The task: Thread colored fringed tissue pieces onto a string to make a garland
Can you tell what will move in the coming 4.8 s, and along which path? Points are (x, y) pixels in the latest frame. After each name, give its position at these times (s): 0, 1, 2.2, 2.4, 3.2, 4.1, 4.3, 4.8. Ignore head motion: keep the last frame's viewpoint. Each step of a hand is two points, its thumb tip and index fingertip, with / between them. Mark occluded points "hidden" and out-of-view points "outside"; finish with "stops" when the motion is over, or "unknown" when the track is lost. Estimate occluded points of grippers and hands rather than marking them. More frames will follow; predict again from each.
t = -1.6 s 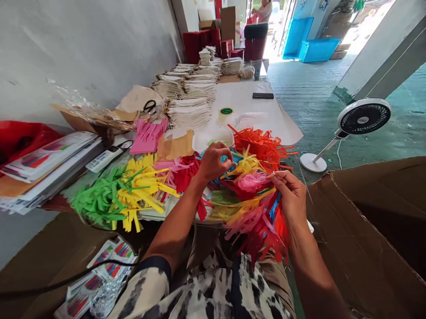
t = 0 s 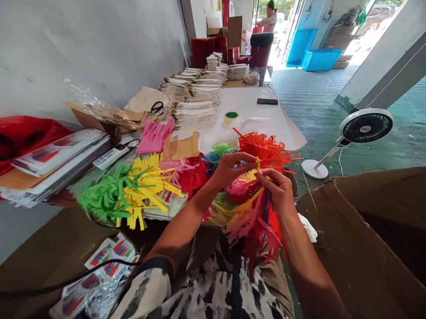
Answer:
left hand: (260, 164)/(257, 163) (257, 166)/(255, 170) (261, 161)/(254, 166) (258, 158)/(252, 167) (265, 169)/(258, 169) (260, 165)/(262, 167) (264, 168)/(263, 169) (221, 167)/(228, 171)

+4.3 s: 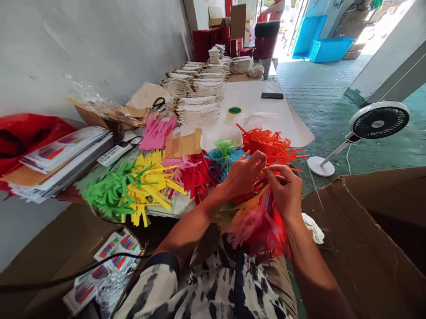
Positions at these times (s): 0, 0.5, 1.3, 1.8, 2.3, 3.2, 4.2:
light green tissue tassel: (226, 148) (227, 146) (241, 180) (238, 180) stops
left hand: (268, 166)/(268, 167) (224, 165)/(231, 169) (260, 168)/(258, 174) (261, 166)/(256, 168) (256, 170)/(255, 171) (253, 169)/(249, 164) (245, 161)/(240, 164)
right hand: (265, 169)/(264, 172) (264, 171)/(263, 175) (254, 181)/(254, 180) (246, 182)/(251, 184) (252, 181)/(254, 182) (250, 179)/(252, 180) (249, 176)/(249, 177)

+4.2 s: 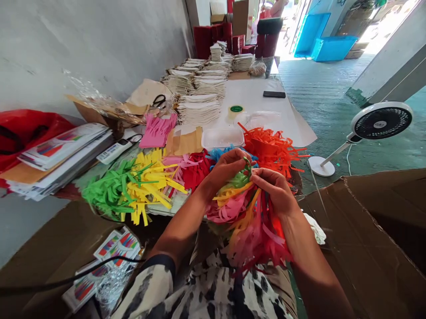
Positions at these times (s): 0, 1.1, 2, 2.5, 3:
light green tissue tassel: (241, 178) (245, 180) (248, 178) (249, 178) (250, 183)
left hand: (248, 160)/(243, 163) (260, 171)/(259, 168) (262, 173)/(259, 167) (263, 165)/(258, 166) (266, 178)/(261, 161)
right hand: (252, 176)/(252, 177) (260, 173)/(258, 177) (259, 174)/(257, 175) (260, 173)/(262, 171) (265, 175)/(265, 175)

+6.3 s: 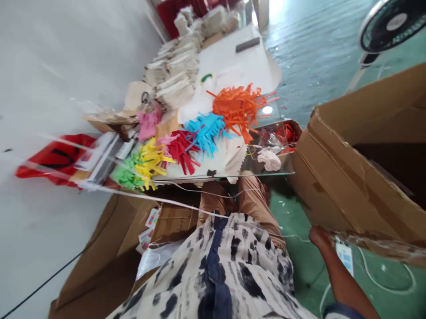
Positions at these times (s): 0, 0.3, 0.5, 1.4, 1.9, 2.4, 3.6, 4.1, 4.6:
multicolored tissue tassel garland: hidden outside (139, 220) (184, 238) (186, 240) (185, 243) (180, 193) (169, 188) (178, 175)

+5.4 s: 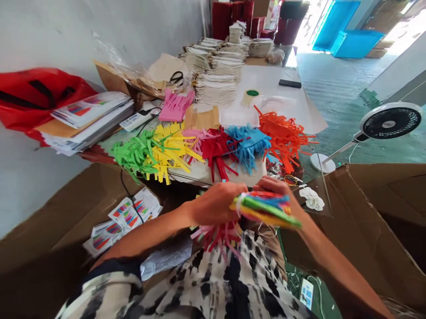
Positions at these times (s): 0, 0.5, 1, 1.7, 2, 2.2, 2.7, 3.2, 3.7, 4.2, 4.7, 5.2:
multicolored tissue tassel garland: (233, 214) (227, 193) (223, 177) (235, 192) (234, 180) (240, 176) (241, 173) (239, 185) (242, 164) (226, 173) (250, 196) (235, 180)
left hand: (239, 206)/(241, 202) (231, 191)/(235, 186) (225, 175)/(228, 177) (256, 183)/(249, 183) unknown
right hand: (252, 195)/(255, 205) (245, 202)/(245, 211) (239, 203)/(243, 213) (249, 174)/(251, 171) (241, 183)/(245, 178) (235, 183)/(246, 176) (243, 185)/(246, 184) (249, 195)/(251, 199) (264, 179)/(264, 183) (263, 185)/(263, 191) (265, 177)/(262, 184) unknown

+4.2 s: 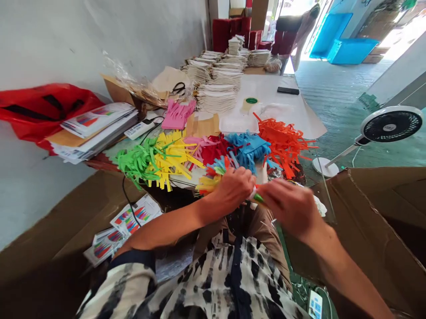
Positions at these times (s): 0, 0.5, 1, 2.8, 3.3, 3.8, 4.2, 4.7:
multicolored tissue tassel garland: (226, 179) (250, 202) (235, 185) (285, 158) stops
printed garland packaging card: (97, 119) (97, 119) (97, 119) (97, 119) (95, 115) (64, 59) (225, 151) (231, 186)
left hand: (244, 182)/(246, 185) (243, 189)/(246, 189) (242, 182)/(243, 179) (118, 136)/(112, 132) (92, 124)/(88, 125) (12, 80)/(10, 85) (190, 162)/(191, 168) (207, 151)/(212, 149)

